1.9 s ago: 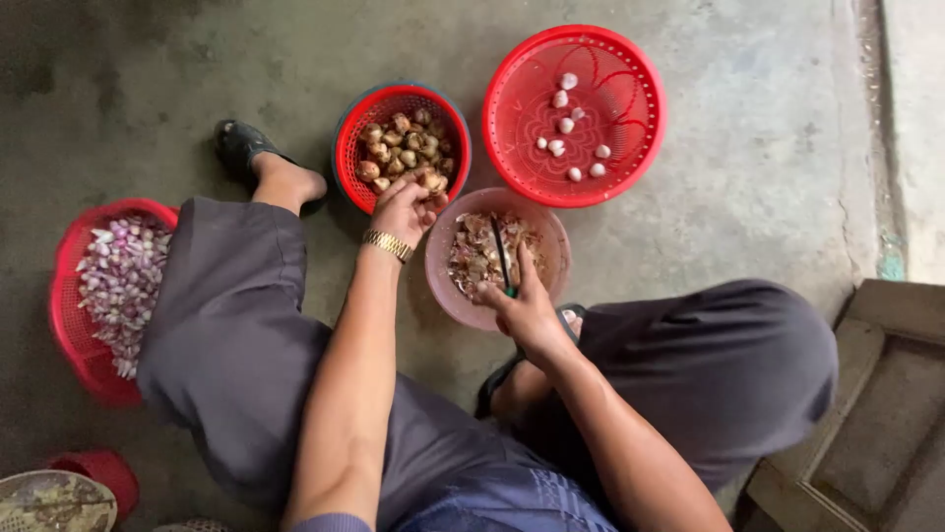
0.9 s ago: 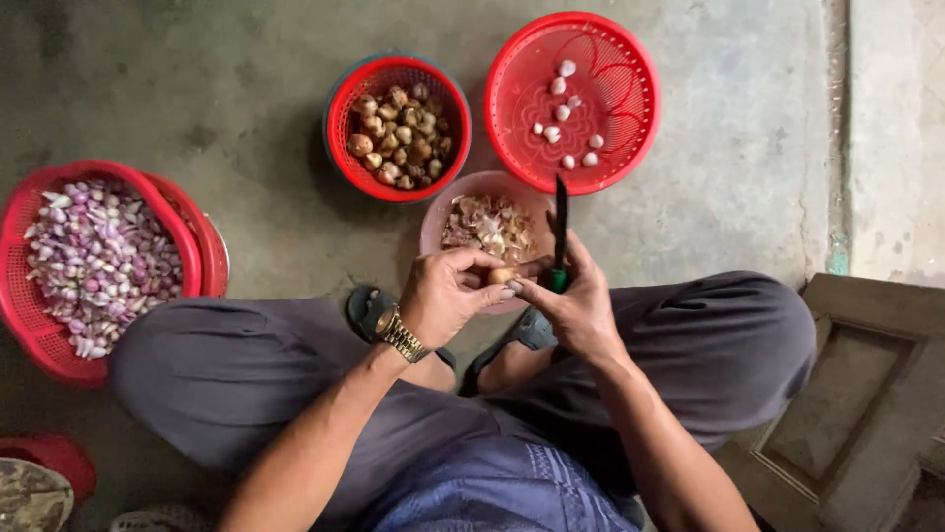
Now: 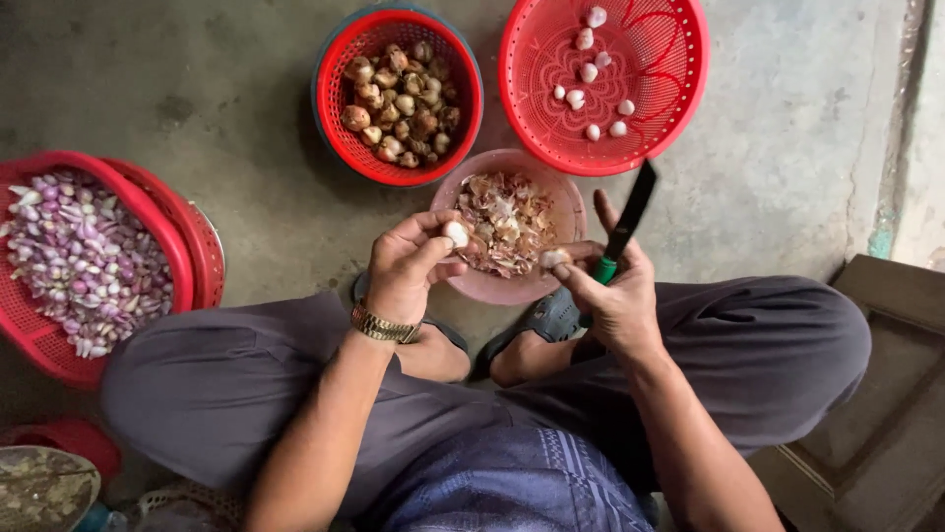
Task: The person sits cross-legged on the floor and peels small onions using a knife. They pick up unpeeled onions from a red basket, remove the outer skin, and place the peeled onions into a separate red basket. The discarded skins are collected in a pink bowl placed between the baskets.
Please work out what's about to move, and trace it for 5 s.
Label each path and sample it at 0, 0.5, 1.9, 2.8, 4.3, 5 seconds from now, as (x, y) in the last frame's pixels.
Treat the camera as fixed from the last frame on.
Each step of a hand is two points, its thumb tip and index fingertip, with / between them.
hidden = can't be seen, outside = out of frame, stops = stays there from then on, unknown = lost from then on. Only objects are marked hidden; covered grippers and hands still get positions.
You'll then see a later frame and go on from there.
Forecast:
green-handled knife: (617, 241) (562, 264) (503, 286) (510, 256) (521, 264) (524, 260)
small onion: (455, 235) (467, 247) (479, 258) (492, 260) (497, 255) (496, 253)
left hand: (453, 241)/(457, 214) (466, 255)/(466, 229) (491, 289)/(478, 255) (497, 278)/(489, 256) (491, 259)/(487, 239) (482, 252)/(485, 233)
right hand: (555, 269)/(602, 191) (545, 281)/(548, 215) (520, 310)/(502, 256) (524, 279)/(505, 247) (534, 274)/(510, 239) (538, 270)/(516, 235)

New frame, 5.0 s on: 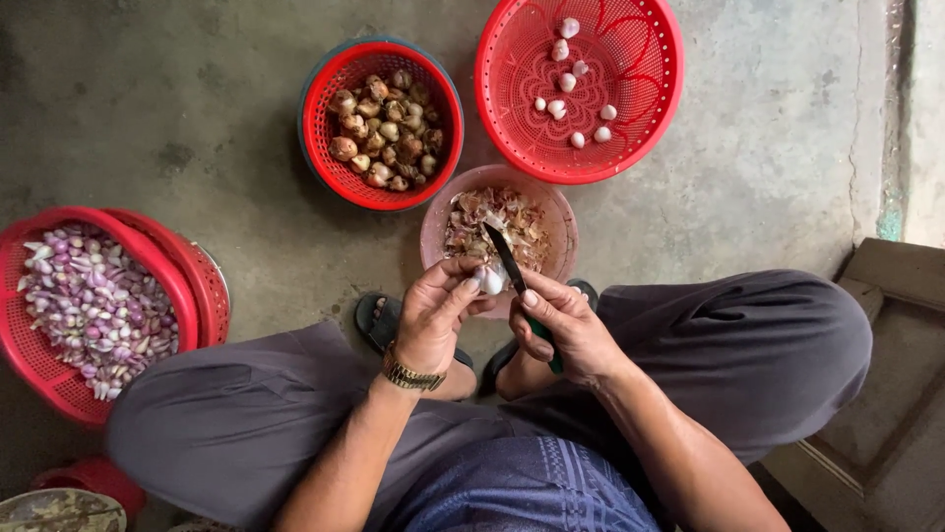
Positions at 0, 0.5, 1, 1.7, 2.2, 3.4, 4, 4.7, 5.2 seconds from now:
green-handled knife: (518, 285) (506, 292) (516, 295) (518, 283) (516, 287) (610, 235) (605, 237) (571, 256) (516, 291)
small onion: (490, 279) (489, 284) (485, 282) (481, 279) (472, 275) (530, 145) (555, 31) stops
left hand: (475, 280)/(479, 260) (493, 289)/(479, 261) (486, 292)/(483, 259) (479, 289)/(478, 259) (476, 287)/(467, 256) (537, 171)/(515, 158) (532, 264)/(527, 267) (503, 269)/(511, 255) (482, 294)/(475, 254)
right hand: (532, 295)/(509, 260) (516, 304)/(498, 265) (521, 304)/(500, 250) (527, 292)/(509, 257) (529, 295)/(519, 244) (613, 248)/(606, 218) (610, 246)/(603, 214) (570, 260)/(567, 223) (529, 302)/(506, 269)

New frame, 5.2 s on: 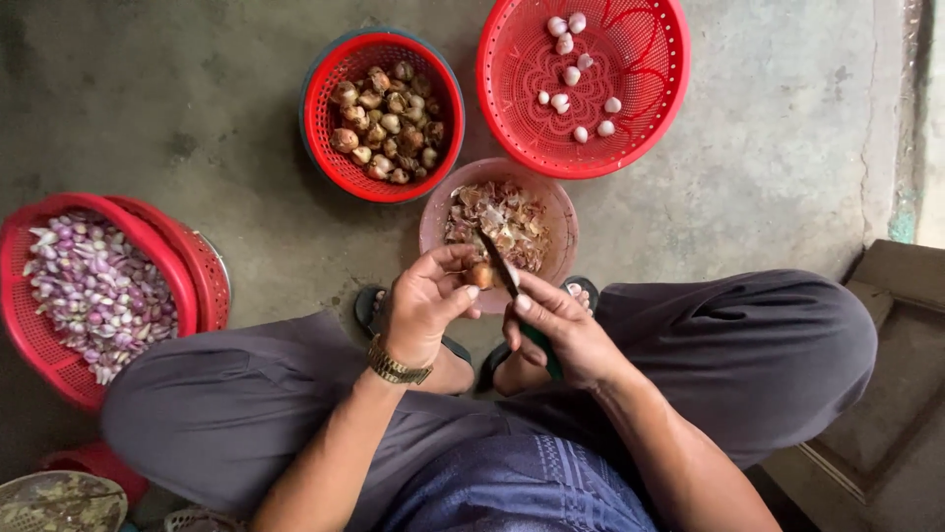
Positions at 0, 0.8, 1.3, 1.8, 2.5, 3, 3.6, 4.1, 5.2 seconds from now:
green-handled knife: (512, 288) (507, 300) (518, 303) (506, 303) (510, 287) (510, 296) (515, 278) (531, 295) (504, 297)
left hand: (478, 290)/(472, 249) (491, 298)/(478, 263) (471, 276)/(468, 250) (487, 293)/(475, 267) (491, 289)/(484, 268) (495, 293)/(486, 278) (485, 277)/(483, 252) (482, 279)/(474, 262) (483, 273)/(470, 257)
right hand: (525, 299)/(503, 266) (517, 318)/(495, 268) (515, 309)/(497, 252) (511, 319)/(494, 261) (522, 299)/(498, 264) (516, 300)/(494, 270) (525, 290)/(505, 262) (529, 281)/(515, 247) (509, 315)/(492, 261)

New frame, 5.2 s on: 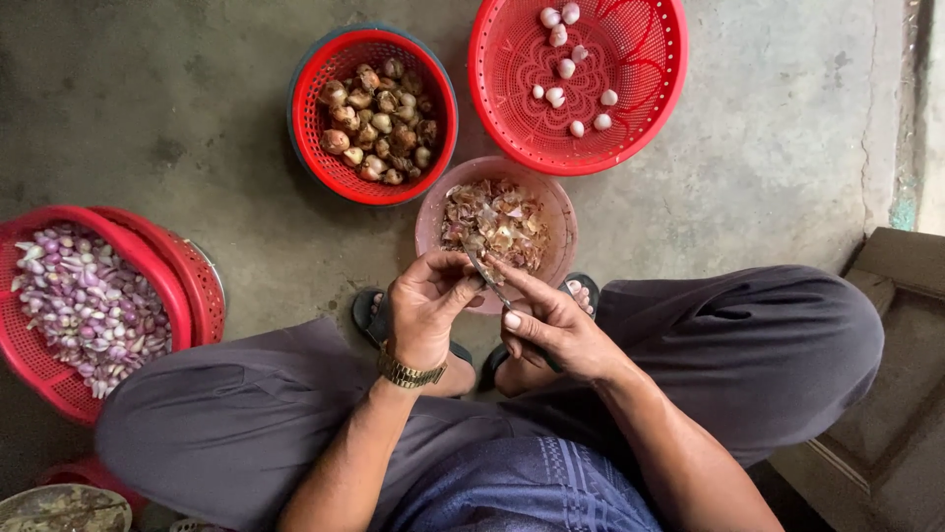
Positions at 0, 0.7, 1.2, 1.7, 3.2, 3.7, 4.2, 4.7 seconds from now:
green-handled knife: (503, 300) (511, 281) (518, 283) (520, 278) (508, 288) (514, 277) (527, 266) (538, 266)
small onion: (480, 275) (484, 273) (481, 270) (478, 267) (480, 273) (482, 270) (463, 258) (507, 168)
left hand: (482, 276)/(468, 260) (496, 278)/(481, 250) (475, 275)/(477, 253) (472, 277)/(470, 254) (483, 280)/(477, 254) (481, 282)/(482, 259) (464, 268)/(458, 260) (494, 181)/(483, 160)
right hand: (509, 318)/(490, 264) (525, 288)/(502, 263) (527, 292)/(505, 264) (528, 285)/(511, 260) (516, 300)/(496, 259) (521, 287)/(506, 252) (532, 276)/(523, 240) (543, 263)/(530, 231)

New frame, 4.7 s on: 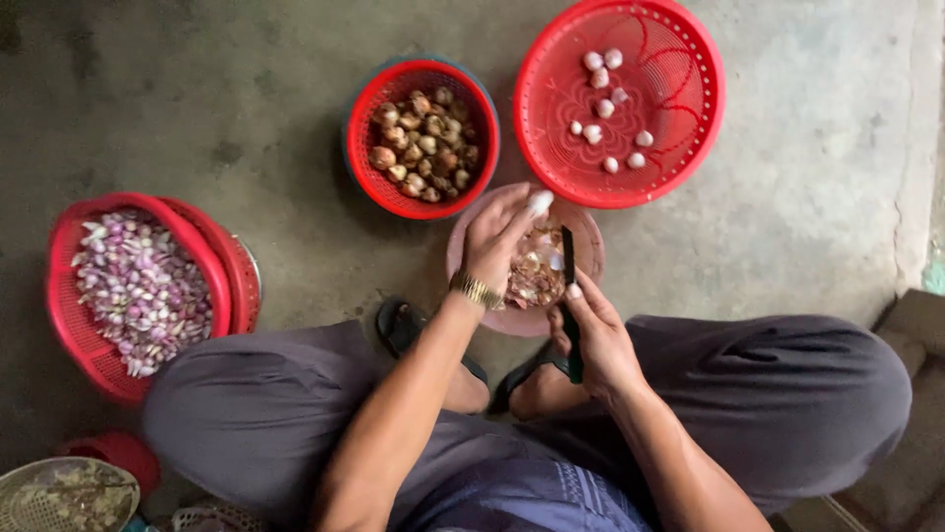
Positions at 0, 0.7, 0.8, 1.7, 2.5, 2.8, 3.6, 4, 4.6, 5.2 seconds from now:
green-handled knife: (570, 293) (576, 294) (581, 298) (524, 310) (564, 336) (562, 334) (570, 333) (552, 350) (526, 352) (531, 346)
small onion: (540, 201) (610, 100) stops
small brown onion cluster: hidden (385, 136) (383, 139) (500, 267) (524, 331) (515, 349) (515, 339) (491, 325) stops
left hand: (535, 209)/(526, 189) (410, 146)/(395, 132) (413, 146)/(395, 136) (490, 251)/(487, 246) (521, 319)/(507, 289) (523, 366)/(515, 332) (525, 352)/(525, 327) (522, 339)/(512, 316) (516, 345)/(501, 325) (514, 346)/(500, 333)
right hand: (576, 289)/(565, 259) (542, 301)/(537, 301) (550, 301)/(539, 289) (505, 312)/(531, 258) (508, 358)/(571, 270) (515, 366)/(551, 287) (537, 343)/(548, 306) (545, 340)/(533, 294) (533, 374)/(517, 318) (530, 359)/(512, 317)

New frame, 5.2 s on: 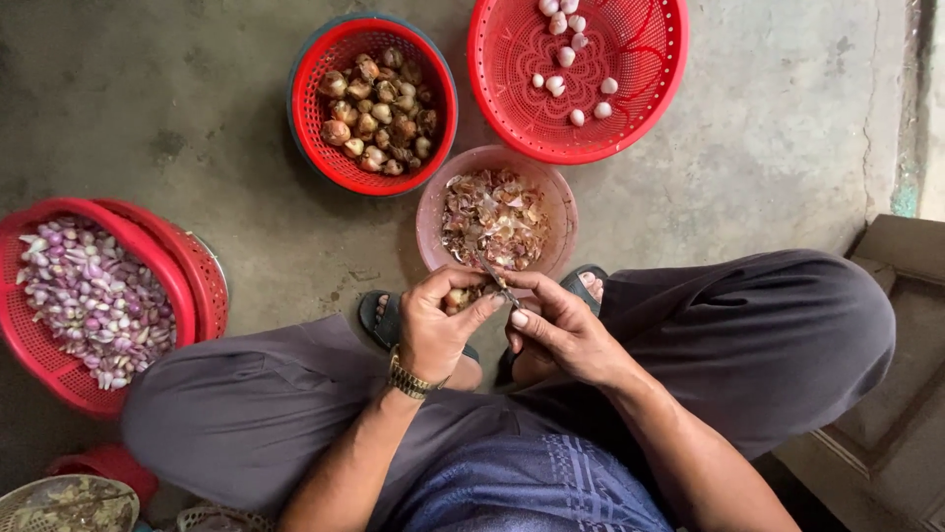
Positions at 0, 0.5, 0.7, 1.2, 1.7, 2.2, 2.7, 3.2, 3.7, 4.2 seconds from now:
small brown onion cluster: (474, 293) (481, 286) (480, 274) (475, 276) (467, 286) (479, 292) (474, 290) (471, 289) (477, 272) (483, 278)
left hand: (498, 304)/(484, 293) (490, 285)/(487, 270) (475, 274)/(472, 264) (474, 279)/(473, 265) (485, 295)/(469, 276) (495, 293)/(488, 277) (498, 296)/(484, 285) (502, 286)/(488, 263) (474, 273)/(476, 259) (482, 276)/(478, 263)
right hand: (516, 316)/(493, 275) (526, 300)/(507, 267) (532, 297)/(511, 260) (530, 303)/(504, 268) (516, 327)/(496, 274) (529, 307)/(501, 273) (520, 316)/(499, 274) (523, 296)/(508, 261) (532, 297)/(512, 267) (523, 310)/(499, 259)

